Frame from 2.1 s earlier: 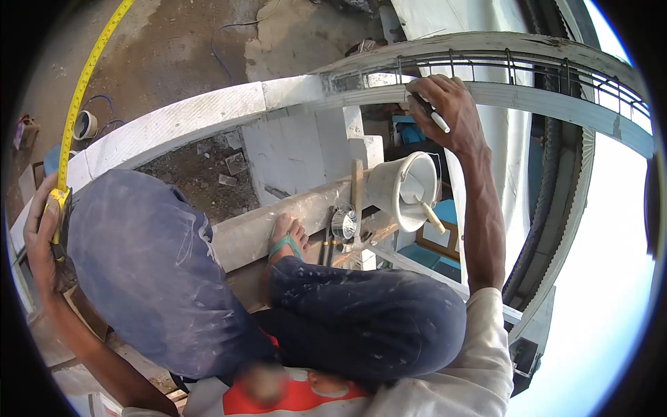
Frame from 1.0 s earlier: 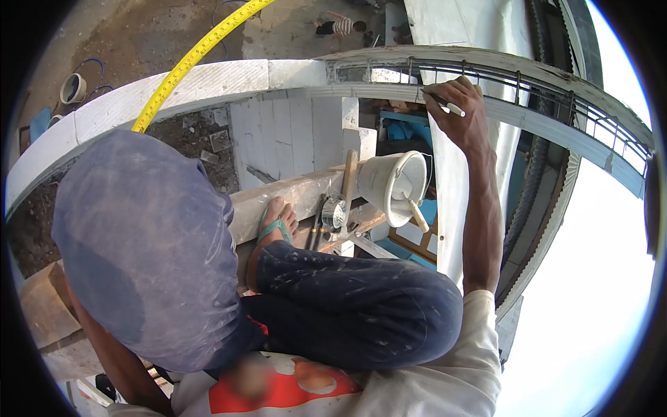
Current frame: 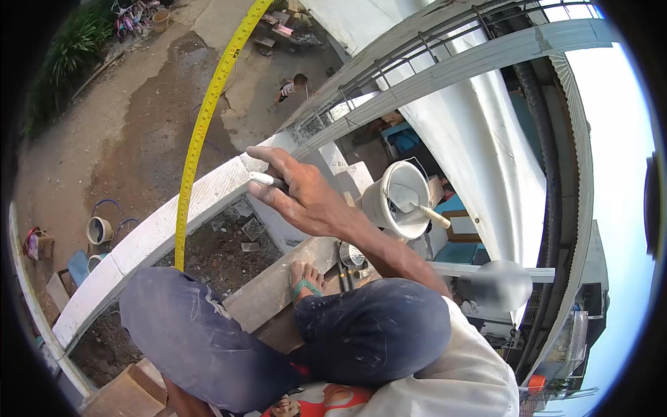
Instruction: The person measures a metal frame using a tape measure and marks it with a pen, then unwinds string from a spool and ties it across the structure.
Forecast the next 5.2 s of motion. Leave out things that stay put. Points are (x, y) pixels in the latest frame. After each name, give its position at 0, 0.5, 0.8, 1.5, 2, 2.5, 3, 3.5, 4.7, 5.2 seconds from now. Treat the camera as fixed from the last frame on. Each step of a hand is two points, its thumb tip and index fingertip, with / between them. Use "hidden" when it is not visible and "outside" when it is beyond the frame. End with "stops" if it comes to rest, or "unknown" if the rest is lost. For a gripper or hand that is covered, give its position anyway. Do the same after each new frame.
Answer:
yellow tape measure: (188, 182) (219, 246) (259, 186) (289, 157) (280, 157) (270, 160) (269, 161) (270, 162) (272, 162) (282, 157)
black and white marker pen: (267, 180) (312, 130) (345, 94) (374, 87) (390, 105) (388, 111) (386, 106) (395, 110) (575, 94) (569, 77)
left hand: (183, 297)/(175, 278) (215, 247)/(211, 218) (239, 198)/(244, 167) (328, 140)/(347, 156) (321, 135)/(327, 136) (323, 136)/(329, 138) (333, 128)/(337, 132) stops
right hand: (257, 185)/(257, 150) (296, 130)/(300, 120) (340, 106)/(355, 85) (366, 88)/(369, 92) (374, 98)/(376, 126) (375, 103)/(381, 121) (373, 109)/(381, 110) (380, 111)/(390, 126) (572, 76)/(558, 61) (555, 65)/(556, 45)

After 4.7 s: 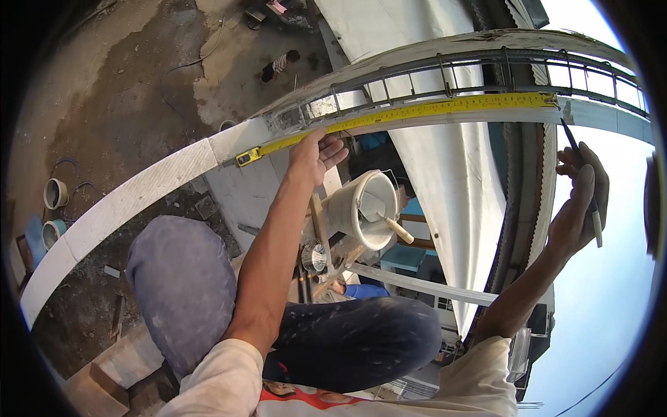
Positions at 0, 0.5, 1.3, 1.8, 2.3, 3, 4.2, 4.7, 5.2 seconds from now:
yellow tape measure: (248, 157) (261, 154) (261, 156) (262, 157) (317, 155) (409, 211) (370, 124) (358, 120) (333, 115)
black and white marker pen: (585, 182) (585, 164) (594, 176) (582, 180) (478, 160) (624, 138) (609, 115) (593, 108) (645, 173)
left hand: (324, 129)/(326, 132) (323, 129)/(324, 132) (321, 129)/(322, 133) (318, 129)/(321, 133) (359, 119)/(367, 122) (446, 166)/(464, 124) (379, 127)/(387, 117) stops
right hand: (589, 168)/(581, 146) (576, 148)/(585, 133) (584, 156)/(591, 140) (579, 157)/(585, 151) (475, 167)/(494, 140) (617, 136)/(599, 138) (601, 117)/(589, 132) (587, 113)/(585, 129) (644, 157)/(628, 157)

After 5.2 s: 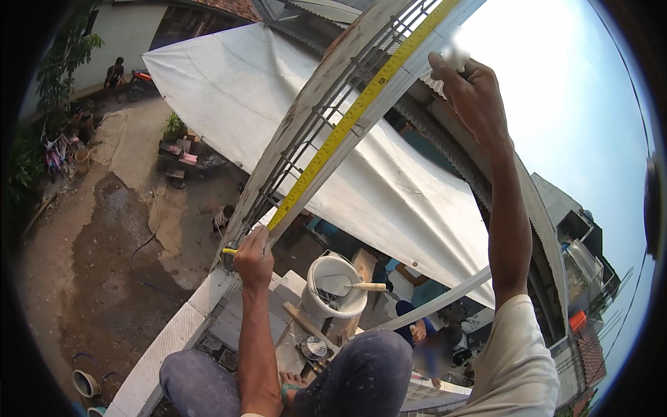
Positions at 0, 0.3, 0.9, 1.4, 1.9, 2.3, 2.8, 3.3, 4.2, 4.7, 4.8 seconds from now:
yellow tape measure: (235, 251) (235, 253) (236, 253) (234, 253) (233, 252) (230, 257) (262, 284) (280, 310) (310, 318) (323, 325) (318, 324)
black and white marker pen: (456, 63) (534, 38) outside outside outside (523, 56) (327, 168) (373, 187) (422, 209) (418, 230) (388, 252)
left hand: (264, 239)/(265, 228) (265, 240)/(266, 229) (264, 241)/(266, 230) (264, 241)/(265, 230) (262, 241)/(264, 229) (258, 244)/(258, 234) (255, 268)/(254, 255) (270, 329)/(244, 290) (305, 334)/(290, 312) (322, 343)/(307, 322) (320, 341)/(306, 321)
right hand: (436, 58)/(434, 76) (533, 12)/(510, 25) outside outside outside (502, 64)/(484, 55) (303, 173)/(299, 177) (386, 145)/(364, 174) (402, 208)/(390, 221) (399, 230)/(386, 245) (370, 254)/(360, 267)

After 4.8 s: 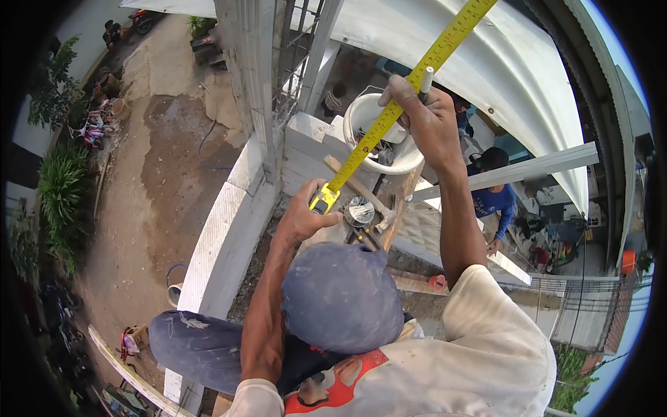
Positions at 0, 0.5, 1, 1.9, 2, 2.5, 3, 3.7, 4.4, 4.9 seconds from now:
yellow tape measure: (325, 199) (315, 194) (301, 188) (382, 141) (381, 144) (375, 145) stops
black and white marker pen: (426, 83) (335, 169) (332, 180) (383, 127) (384, 118) (343, 161) (324, 205) (318, 162) (320, 179) (315, 199)
left hand: (340, 217)/(328, 187) (330, 210)/(318, 185) (317, 191)/(317, 185) (305, 177)/(304, 179) (305, 176)/(303, 178) (323, 165)/(330, 169) (309, 168)/(319, 173) (265, 159)/(275, 159) (286, 161)/(291, 160) (306, 175)/(308, 176)
right hand: (390, 86)/(381, 108) (320, 176)/(322, 179) (314, 207)/(323, 178) (381, 149)/(393, 125) (379, 138)/(390, 123) (347, 146)/(333, 159) (315, 191)/(323, 209) (329, 155)/(324, 152) (325, 182)/(325, 169) (328, 202)/(322, 201)

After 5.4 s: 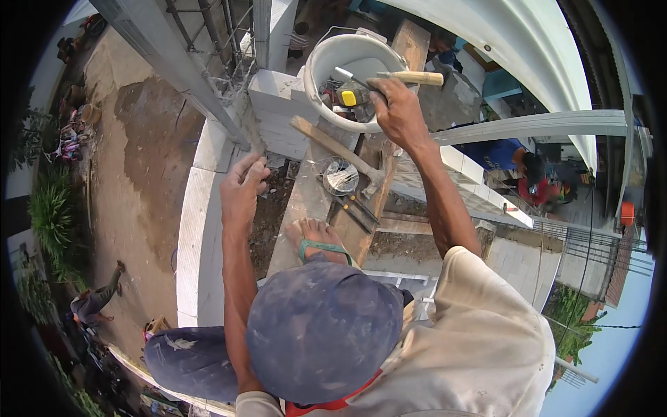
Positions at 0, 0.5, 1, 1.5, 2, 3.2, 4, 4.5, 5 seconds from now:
spool of white string: (340, 177) (340, 177) (340, 177) (287, 167) (93, 257) outside (259, 416) stops
left hand: (260, 161)/(257, 157) (280, 184)/(273, 177) (294, 191)/(285, 180) (283, 174)/(278, 158) (78, 271)/(93, 241) outside outside outside outside
right hand: (373, 98)/(369, 84) (354, 160)/(336, 135) (349, 185)/(322, 164) (302, 200)/(309, 124) (158, 240)/(158, 235) (184, 122)/(175, 142) (154, 205)/(165, 214) (201, 60)/(191, 85) outside

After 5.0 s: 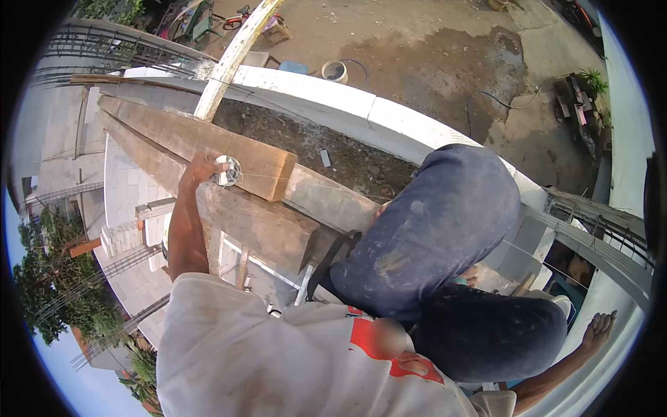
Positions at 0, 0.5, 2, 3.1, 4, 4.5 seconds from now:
spool of white string: (225, 170) (203, 136) (206, 154) (428, 319) hidden hidden
left hand: (226, 166)/(221, 156) (192, 128)/(199, 125) (197, 145)/(199, 144) (572, 224)/(578, 192) (606, 232)/(603, 229) (607, 236)/(608, 236)
right hand: (612, 317)/(614, 309) (611, 348)/(614, 346) (580, 255)/(576, 258) (564, 248)/(544, 242) (606, 265)/(607, 252) (609, 246)/(605, 238)

